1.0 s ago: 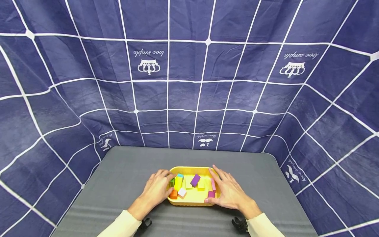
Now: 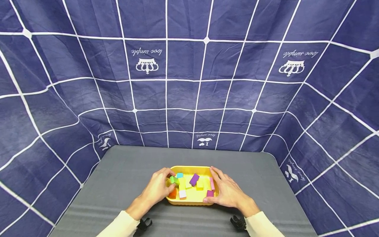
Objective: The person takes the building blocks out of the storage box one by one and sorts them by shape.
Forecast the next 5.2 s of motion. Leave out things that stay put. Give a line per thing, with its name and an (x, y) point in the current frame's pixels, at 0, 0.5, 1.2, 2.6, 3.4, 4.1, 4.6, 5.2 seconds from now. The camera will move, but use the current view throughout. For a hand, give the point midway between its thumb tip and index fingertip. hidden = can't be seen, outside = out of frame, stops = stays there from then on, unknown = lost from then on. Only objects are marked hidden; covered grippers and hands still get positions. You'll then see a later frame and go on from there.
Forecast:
green rectangular block: (174, 180) (168, 174) (157, 173) (156, 178) stops
left hand: (171, 183) (163, 179) (152, 179) (156, 181) (156, 174) (177, 177) (181, 187) (179, 188)
right hand: (205, 186) (206, 186) (205, 186) (205, 178) (206, 178) (210, 179) stops

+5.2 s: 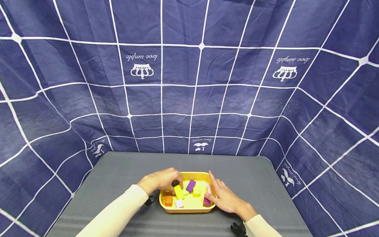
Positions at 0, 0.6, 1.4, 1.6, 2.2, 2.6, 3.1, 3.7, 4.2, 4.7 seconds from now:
bright yellow rectangular block: (178, 192) (180, 183) (169, 178) (162, 178) (142, 180) (136, 183) (139, 184) stops
left hand: (176, 195) (176, 187) (168, 182) (161, 181) (139, 184) (133, 187) (139, 187) (141, 187) (141, 188) (138, 181)

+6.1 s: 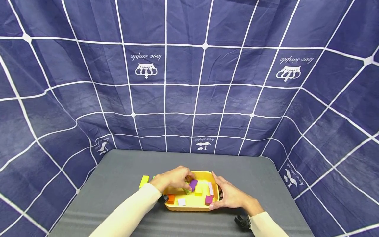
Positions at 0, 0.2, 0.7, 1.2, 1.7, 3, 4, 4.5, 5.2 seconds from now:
purple rectangular block: (193, 184) (193, 185) (192, 189) (191, 188) (190, 187) (172, 184) (150, 178) (141, 179) (135, 181)
left hand: (191, 188) (191, 191) (189, 194) (189, 194) (188, 193) (170, 188) (148, 182) (140, 182) (133, 185)

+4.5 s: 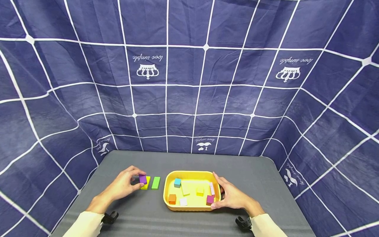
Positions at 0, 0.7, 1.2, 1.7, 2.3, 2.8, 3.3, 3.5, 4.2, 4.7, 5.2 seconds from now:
purple rectangular block: (143, 179) (136, 181) stops
left hand: (141, 183) (134, 185) (134, 185) (133, 186) (135, 185) (144, 178) (162, 174) (171, 176) (187, 188) (185, 192) (185, 194)

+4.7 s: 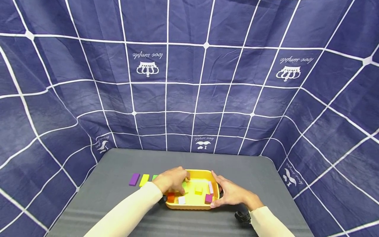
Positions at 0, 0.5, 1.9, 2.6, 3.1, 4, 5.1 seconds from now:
pale yellow rectangular block: (185, 187) (186, 186) (183, 182) (168, 180) (153, 175) (135, 172) (125, 176)
left hand: (184, 190) (184, 193) (184, 185) (168, 182) (153, 178) (134, 175) (124, 178)

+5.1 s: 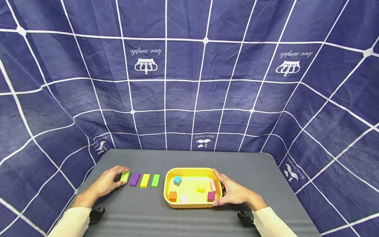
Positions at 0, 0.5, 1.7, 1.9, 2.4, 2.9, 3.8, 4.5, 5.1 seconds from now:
left hand: (124, 179) (123, 182) (136, 167) (144, 167) (172, 171) (194, 175) (209, 194) stops

